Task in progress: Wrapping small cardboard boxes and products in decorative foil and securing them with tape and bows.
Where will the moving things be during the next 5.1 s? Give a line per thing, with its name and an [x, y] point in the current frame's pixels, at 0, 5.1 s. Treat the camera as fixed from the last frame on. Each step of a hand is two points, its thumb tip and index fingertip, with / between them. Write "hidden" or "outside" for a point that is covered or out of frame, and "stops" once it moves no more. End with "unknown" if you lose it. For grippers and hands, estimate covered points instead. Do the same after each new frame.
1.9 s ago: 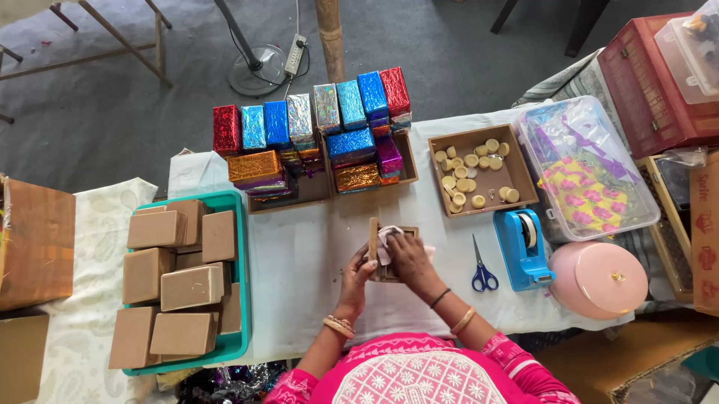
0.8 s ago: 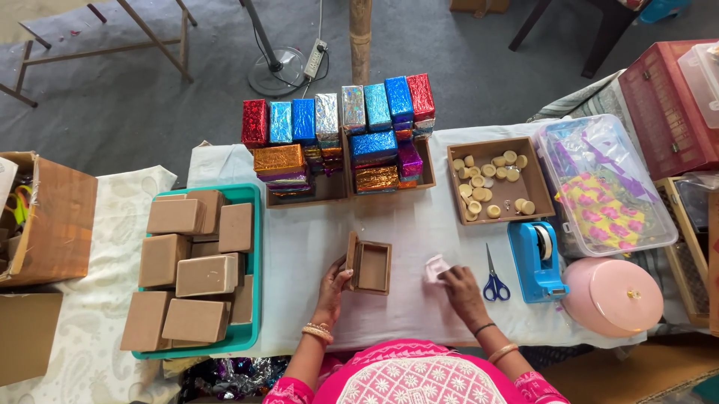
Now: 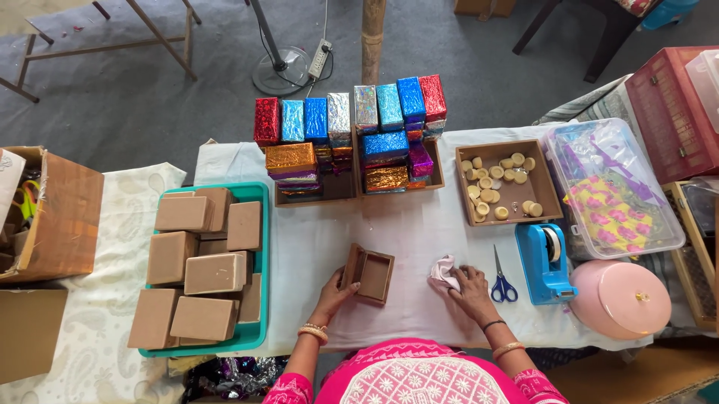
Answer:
pale pink wiping cloth: [445, 273] [462, 280]
right hand: [450, 291]/[451, 271] [520, 166]/[515, 159]

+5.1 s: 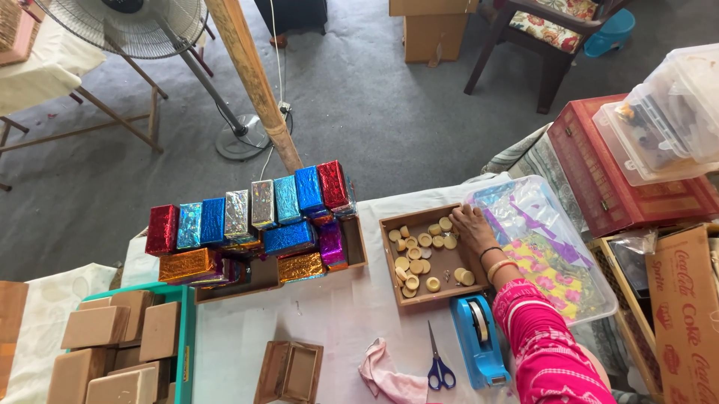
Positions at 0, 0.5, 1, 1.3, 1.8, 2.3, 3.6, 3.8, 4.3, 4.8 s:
clear plastic container lid: [541, 249] [541, 249] [541, 249] [531, 237] [553, 228] [551, 231] [534, 242] stops
right hand: [458, 224]/[453, 217] [457, 220]/[454, 214] [471, 254]/[474, 230] [495, 273]/[494, 258] [553, 265]/[553, 253] [532, 276]/[539, 258] [458, 273]/[459, 257] [464, 273]/[461, 262] [481, 303]/[478, 294] [564, 356]/[603, 354]

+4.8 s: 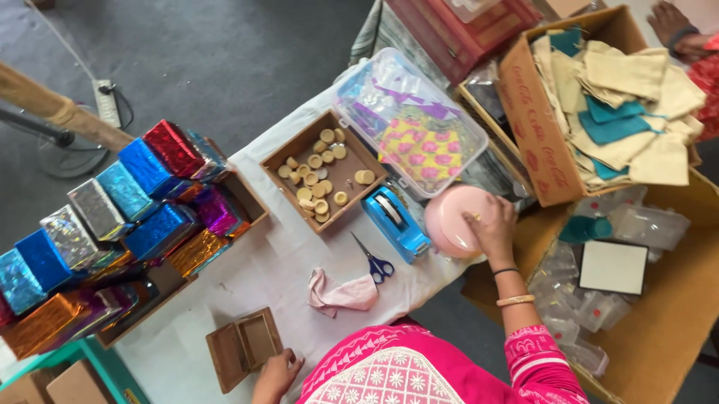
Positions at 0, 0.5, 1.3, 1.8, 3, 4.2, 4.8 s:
round pink lid with gold knob: [466, 218] [482, 208] [352, 244] [332, 249] [330, 176] stops
left hand: [303, 359]/[292, 362] [312, 351]/[302, 351] [309, 358]/[303, 358] [307, 367]/[303, 365] [315, 353]/[311, 351] [307, 355]/[303, 349] [330, 316]/[329, 309]
right hand: [467, 213]/[492, 196] [484, 203]/[493, 203] [360, 240]/[365, 233] [336, 250]/[339, 242] [425, 190]/[428, 189] [489, 205]/[490, 199] [496, 202]/[498, 196]

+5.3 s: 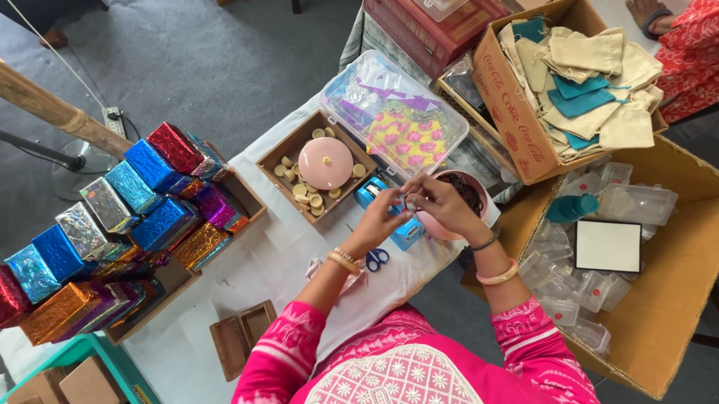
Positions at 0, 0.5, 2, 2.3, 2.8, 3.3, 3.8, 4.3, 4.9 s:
clear plastic container lid: [394, 116] [394, 116] [394, 116] [394, 116] [394, 107] [401, 96] [402, 100] [401, 114] [402, 122]
black and red thread band: [407, 202] [403, 210] [304, 280] [300, 269] [347, 202] hidden hidden hidden hidden
yellow and pink floral pouch: [407, 140] [407, 140] [407, 140] [407, 140] [407, 140] [399, 151] [400, 151] [381, 192] [338, 281]
left hand: [407, 214]/[403, 196] [379, 194]/[384, 202] [305, 282]/[312, 281] [295, 273]/[305, 248] [358, 209]/[349, 181] [389, 155]/[369, 133] [397, 149]/[391, 150] [355, 203]/[357, 200] [317, 273]/[320, 262]
right hand: [414, 195]/[410, 189] [417, 208]/[416, 202] [354, 262]/[350, 255] [396, 180]/[392, 159] [403, 166]/[405, 161] [421, 145]/[427, 140] [420, 149]/[427, 142] [405, 175]/[410, 164] [331, 254]/[322, 254]

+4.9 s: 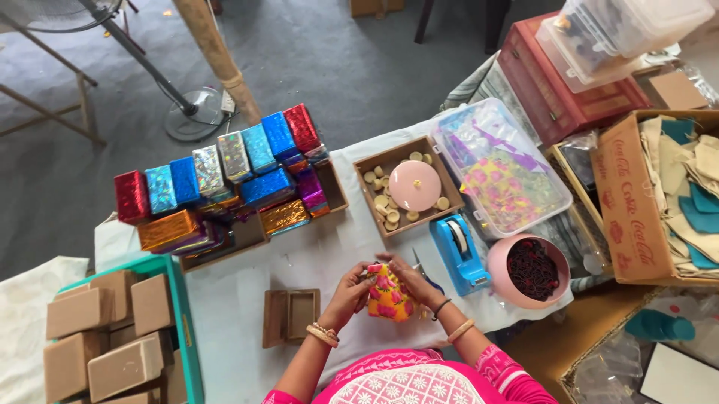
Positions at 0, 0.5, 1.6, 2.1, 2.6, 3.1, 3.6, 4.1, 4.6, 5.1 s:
black and red thread band: hidden [293, 285] [401, 294] [385, 285] [379, 273] [358, 273] hidden hidden hidden hidden
yellow and pink floral pouch: [389, 292] [356, 282] [348, 270] [348, 263] [351, 268] [342, 271] [333, 275] [330, 277] [317, 291] [312, 291]
left hand: [372, 277]/[377, 268] [318, 296]/[322, 287] [369, 314]/[371, 291] [350, 275]/[350, 278] [343, 285]/[349, 278] [347, 287]/[351, 268] [339, 286]/[337, 266] [329, 283]/[321, 261] [298, 282]/[304, 271] [296, 282]/[297, 283]
right hand: [390, 264]/[380, 261] [369, 271]/[375, 257] [409, 278]/[405, 290] [386, 281]/[384, 278] [373, 275]/[375, 272] [362, 271]/[361, 265] [347, 288]/[344, 279] [339, 283]/[339, 262] [334, 278]/[328, 268] [339, 274]/[335, 273]

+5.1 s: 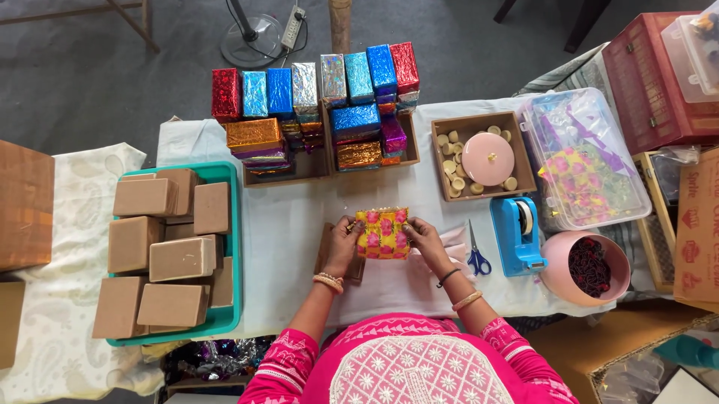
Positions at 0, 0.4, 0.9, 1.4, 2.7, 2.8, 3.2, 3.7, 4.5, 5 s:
yellow and pink floral pouch: [382, 233] [382, 233] [384, 233] [380, 223] [342, 244] [341, 243] [345, 246] [347, 247] [349, 245] hidden
left hand: [362, 223]/[362, 225] [350, 222]/[351, 226] [354, 225]/[353, 223] [372, 240]/[366, 210] [351, 273]/[356, 253] [351, 272]/[353, 256] [357, 275]/[356, 252] [352, 272]/[353, 259] [352, 270]/[355, 256] [360, 262]/[358, 249]
right hand: [405, 225]/[400, 225] [411, 224]/[404, 224] [398, 232]/[397, 221] [393, 230]/[387, 218] [352, 247]/[348, 245] [351, 248]/[348, 246] [352, 239]/[347, 232] [351, 236]/[350, 227] [355, 250]/[343, 238] [353, 243]/[346, 236]

